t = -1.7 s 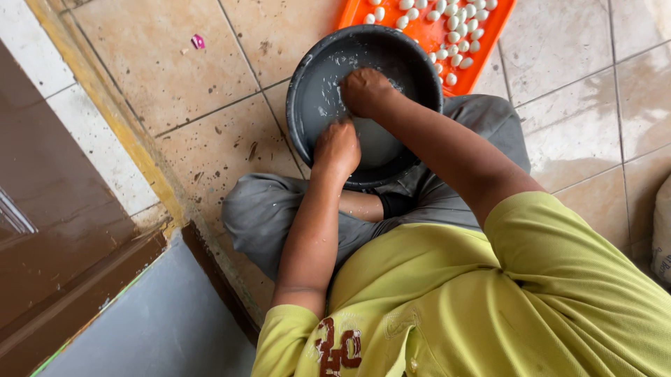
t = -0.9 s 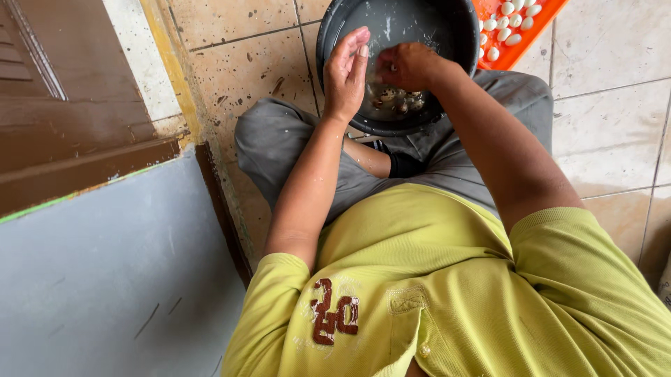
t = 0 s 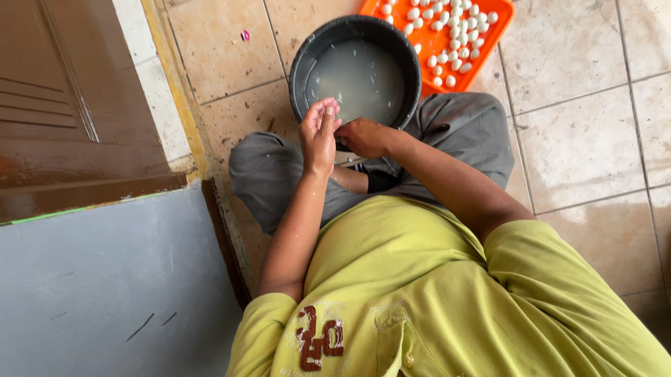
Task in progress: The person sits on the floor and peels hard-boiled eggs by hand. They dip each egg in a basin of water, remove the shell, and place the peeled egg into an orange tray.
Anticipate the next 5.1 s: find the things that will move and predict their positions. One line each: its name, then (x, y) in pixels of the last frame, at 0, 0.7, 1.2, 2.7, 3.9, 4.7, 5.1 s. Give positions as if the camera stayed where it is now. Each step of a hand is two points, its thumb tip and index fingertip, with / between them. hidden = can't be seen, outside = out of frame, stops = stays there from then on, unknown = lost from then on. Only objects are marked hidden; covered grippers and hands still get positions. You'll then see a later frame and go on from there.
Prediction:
left hand: (331, 103)/(335, 97) (302, 97)/(284, 76) (306, 93)/(284, 77) (308, 93)/(313, 86) (336, 101)/(343, 90) (345, 107)/(353, 96) (344, 105)/(352, 94)
right hand: (336, 136)/(335, 135) (346, 113)/(340, 100) (333, 136)/(328, 130) (337, 140)/(330, 135) (373, 80)/(374, 78) (360, 92)/(356, 88) (361, 92)/(358, 89)

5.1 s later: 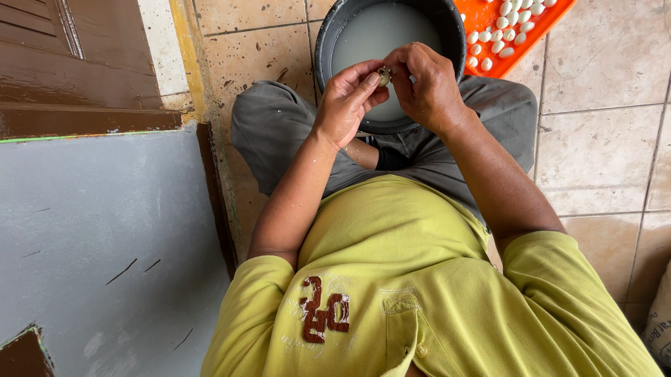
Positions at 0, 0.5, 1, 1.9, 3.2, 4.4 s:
left hand: (373, 76)/(384, 64) (369, 77)/(376, 65) (374, 79)/(382, 66) (379, 84)/(375, 67) (362, 81)/(375, 68) (382, 91)/(379, 70)
right hand: (396, 65)/(395, 61) (385, 73)/(386, 66) (395, 68)/(392, 64) (387, 71)/(390, 65) (386, 73)/(386, 67) (388, 72)/(382, 72)

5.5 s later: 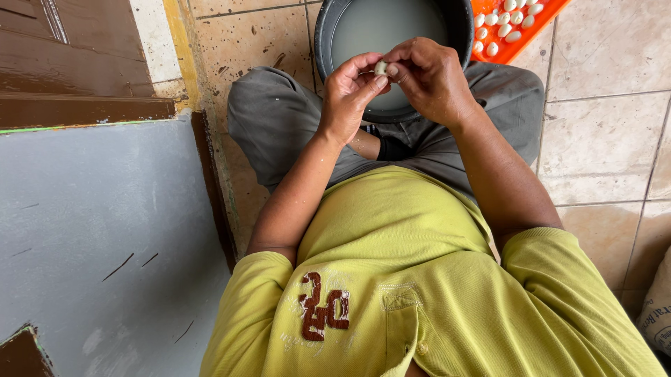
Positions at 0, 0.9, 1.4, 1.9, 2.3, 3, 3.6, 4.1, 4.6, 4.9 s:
small speckled quail egg: (382, 69) (384, 75) (384, 74) (384, 73) (384, 72) (374, 70) (382, 76) (395, 82) (398, 79) (401, 89)
left hand: (384, 77)/(385, 57) (372, 80)/(388, 66) (372, 77)/(381, 66) (376, 75)/(387, 63) (376, 74)/(382, 63) (362, 68)/(373, 63) (375, 70)/(387, 72) (387, 81)/(404, 67) (386, 77)/(396, 66) (392, 87)/(400, 75)
right hand: (390, 69)/(390, 64) (401, 61)/(395, 64) (397, 68)/(392, 61) (395, 61)/(398, 58) (393, 69)/(391, 64) (404, 69)/(398, 58) (390, 73)/(389, 64) (409, 69)/(408, 64) (408, 86)/(409, 80) (418, 80)/(415, 77)

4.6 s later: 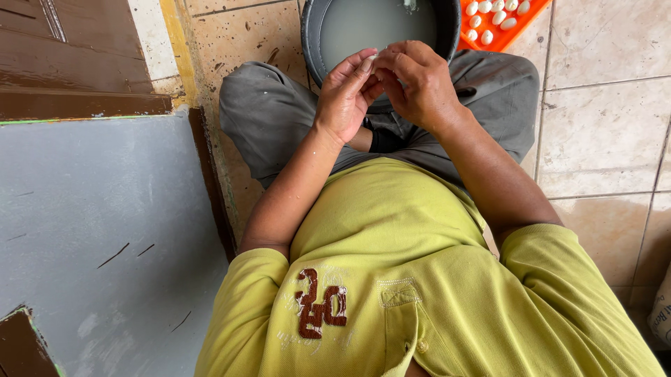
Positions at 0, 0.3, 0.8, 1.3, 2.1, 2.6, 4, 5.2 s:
small speckled quail egg: (375, 63) (381, 74) (415, 53) outside hidden hidden hidden hidden
left hand: (365, 62)/(376, 51) (373, 72)/(381, 61) (399, 61)/(392, 22) (364, 30)/(356, 18) (353, 53)/(357, 48) (364, 42)/(363, 24) (327, 37)/(322, 11) (323, 30)/(323, 8)
right hand: (384, 69)/(383, 62) (397, 64)/(392, 60) (438, 14)/(414, 24) outside (378, 34)/(380, 26) (374, 46)/(374, 35) (341, 86)/(339, 85) (344, 96)/(342, 94)

